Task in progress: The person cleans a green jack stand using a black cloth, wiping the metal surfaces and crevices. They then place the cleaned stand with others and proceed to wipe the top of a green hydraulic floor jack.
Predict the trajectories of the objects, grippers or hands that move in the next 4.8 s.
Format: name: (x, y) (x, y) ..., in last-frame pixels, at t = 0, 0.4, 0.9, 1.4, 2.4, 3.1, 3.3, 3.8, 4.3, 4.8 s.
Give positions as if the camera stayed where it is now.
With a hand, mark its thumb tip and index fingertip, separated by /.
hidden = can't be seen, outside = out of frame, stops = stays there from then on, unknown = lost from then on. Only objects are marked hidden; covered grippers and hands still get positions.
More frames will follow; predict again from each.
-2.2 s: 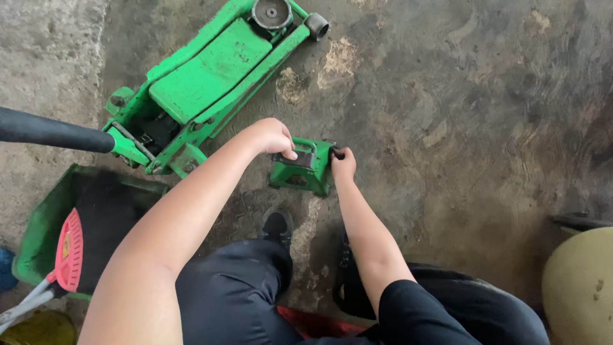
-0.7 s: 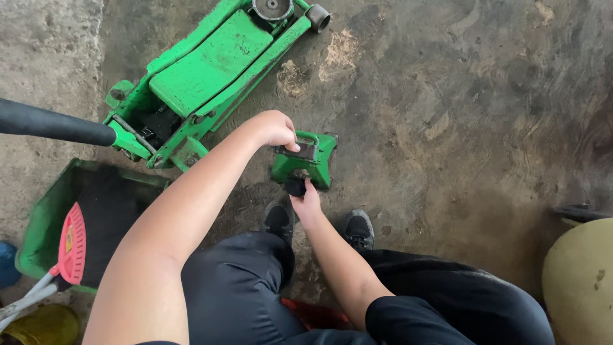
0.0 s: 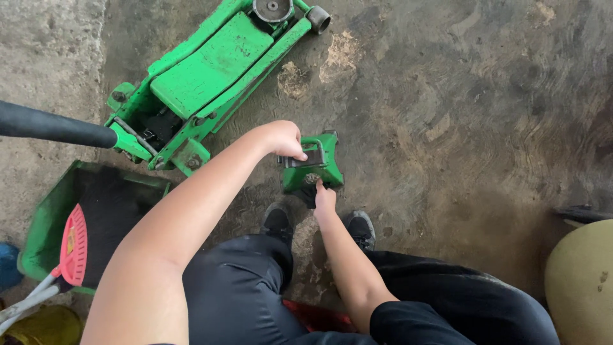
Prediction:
green jack stand: (312, 165) (311, 165) (309, 162) (305, 165) (298, 165) (305, 159) stops
black cloth: (308, 196) (321, 193) (327, 180) (333, 157) (324, 155) (315, 172) (314, 168) (315, 175) (327, 154) (313, 186)
left hand: (302, 160)/(293, 152) (299, 165)/(289, 160) (297, 164)/(287, 166) (306, 156)/(284, 157) (299, 160)/(288, 155) stops
right hand: (319, 177)/(318, 180) (325, 174)/(329, 184) (326, 164)/(334, 172) (346, 154)/(340, 149) (318, 160)/(321, 153) (306, 176)/(310, 176) (309, 172)/(313, 170) (306, 181)/(310, 178) (322, 155)/(327, 153) (310, 193)/(315, 188)

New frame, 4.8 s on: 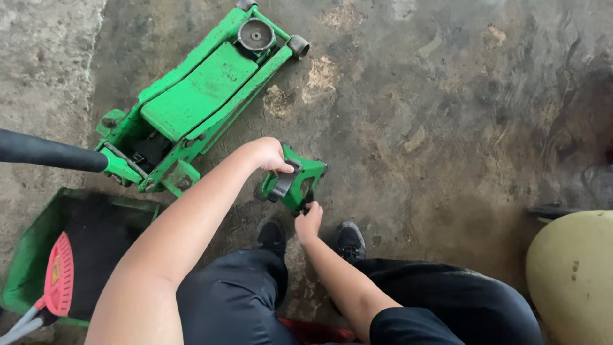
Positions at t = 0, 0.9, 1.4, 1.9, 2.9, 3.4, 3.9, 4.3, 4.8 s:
green jack stand: (295, 178) (290, 183) (291, 185) (293, 180) (293, 183) (292, 182) (294, 186) (291, 190) (298, 191)
black cloth: (306, 204) (322, 175) (321, 178) (302, 196) (295, 216) (302, 216) (307, 196) (309, 197) (321, 197)
left hand: (290, 172)/(278, 171) (291, 175)/(280, 173) (291, 177)/(275, 175) (295, 173)/(276, 171) (293, 175)/(275, 175) (291, 175)/(274, 175) (293, 177)/(280, 176) (296, 181)/(282, 181) (311, 176)/(306, 181)
right hand: (303, 211)/(307, 206) (317, 172)/(320, 168) (315, 176)/(318, 175) (296, 195)/(298, 194) (301, 205)/(303, 202) (310, 202)/(309, 204) (312, 180)/(311, 179) (313, 179)/(309, 176) (320, 170)/(316, 171)

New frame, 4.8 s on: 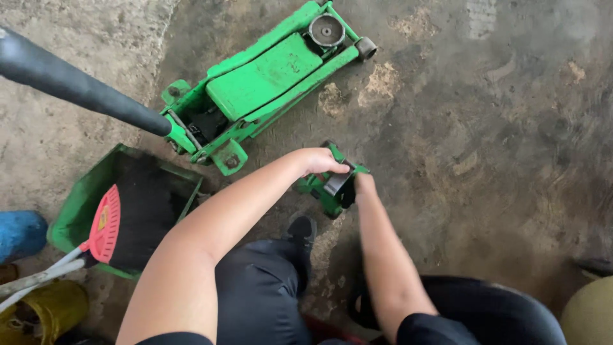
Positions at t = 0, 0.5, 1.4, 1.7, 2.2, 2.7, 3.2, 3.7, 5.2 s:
green jack stand: (332, 182) (339, 181) (326, 163) (326, 164) (292, 169) (64, 330) outside outside outside
black cloth: (348, 192) (396, 176) (363, 195) (361, 197) (339, 206) (272, 234) (177, 329) outside (223, 336)
left hand: (349, 170)/(341, 173) (327, 159)/(325, 157) (341, 206)/(328, 179) (330, 206)/(326, 184) (308, 211)/(301, 190) (199, 264)/(176, 240) outside outside outside
right hand: (352, 164)/(347, 165) (388, 173)/(371, 145) (355, 194)/(339, 160) (345, 191)/(329, 158) (329, 203)/(311, 167) (257, 231)/(222, 186) (157, 334)/(126, 307) outside outside/(171, 332)

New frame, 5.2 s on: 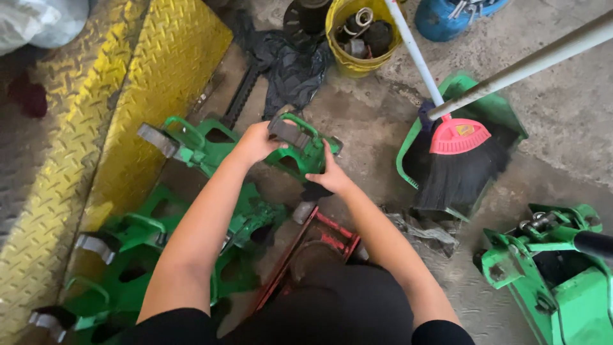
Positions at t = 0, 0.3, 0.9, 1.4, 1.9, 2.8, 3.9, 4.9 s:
green jack stand: (301, 147) (286, 144) (286, 144) (286, 144) (286, 144) (286, 144) (286, 144) hidden
black cloth: (316, 191) (335, 191) (338, 180) (314, 193) hidden hidden outside outside
green jack stand: (249, 218) (249, 218) (249, 218) (260, 199) (256, 190) (259, 174) outside outside
left hand: (286, 148)/(292, 127) (265, 149)/(263, 123) (250, 183)/(252, 181) (252, 201)/(259, 194) (281, 205)/(264, 189) (274, 190)/(259, 174) outside outside
right hand: (306, 177)/(325, 137) (327, 176)/(338, 152) (303, 170)/(296, 147) (282, 175)/(281, 168) (296, 198)/(281, 172) (293, 182)/(277, 155) outside outside

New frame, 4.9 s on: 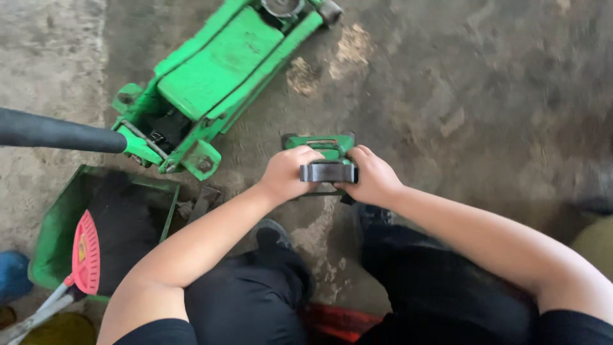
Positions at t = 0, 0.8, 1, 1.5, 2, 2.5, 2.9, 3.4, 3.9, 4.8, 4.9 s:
black cloth: (347, 197) (333, 199) (335, 199) (387, 178) (348, 123) (297, 152) (302, 158) (302, 153) (306, 148) (317, 156) (319, 154)
green jack stand: (320, 163) (314, 162) (315, 164) (309, 172) stops
left hand: (317, 180)/(322, 161) (305, 179)/(312, 162) (307, 181)/(312, 163) (254, 124)/(272, 123) (237, 106)/(298, 120) (293, 133)/(299, 137) (304, 144)/(292, 149) (294, 145)/(294, 145) (288, 134)/(289, 134) (290, 143)/(289, 141) (286, 148)/(282, 148)
right hand: (338, 186)/(347, 156) (326, 185)/(334, 160) (327, 186)/(336, 161) (388, 192)/(375, 168) (358, 106)/(362, 102) (308, 183)/(291, 167) (313, 179)/(308, 164) (311, 177)/(308, 163) (314, 168)/(318, 154) (323, 163)/(309, 149) (330, 163)/(311, 152)

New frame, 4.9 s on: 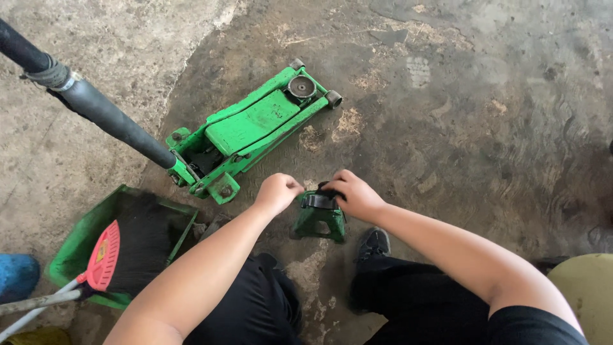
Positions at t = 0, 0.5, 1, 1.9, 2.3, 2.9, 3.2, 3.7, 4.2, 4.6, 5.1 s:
black cloth: (329, 191) (322, 201) (311, 201) (316, 199) (305, 194) (325, 203) (306, 200) (309, 198) (314, 195) (317, 201) (310, 195)
left hand: (303, 190)/(299, 191) (298, 208)/(295, 201) (302, 209)/(287, 207) (297, 206)/(294, 203) (297, 203)/(297, 198) (297, 208)/(296, 201) (298, 205)/(294, 202) stops
right hand: (339, 198)/(324, 189) (336, 212)/(323, 209) (324, 217)/(309, 208) (332, 209)/(333, 210) (319, 205)/(308, 199) (339, 206)/(336, 202) (317, 212)/(316, 212) (322, 208)/(324, 206) (334, 205)/(332, 200) (333, 208)/(331, 203) (320, 209)/(319, 205)

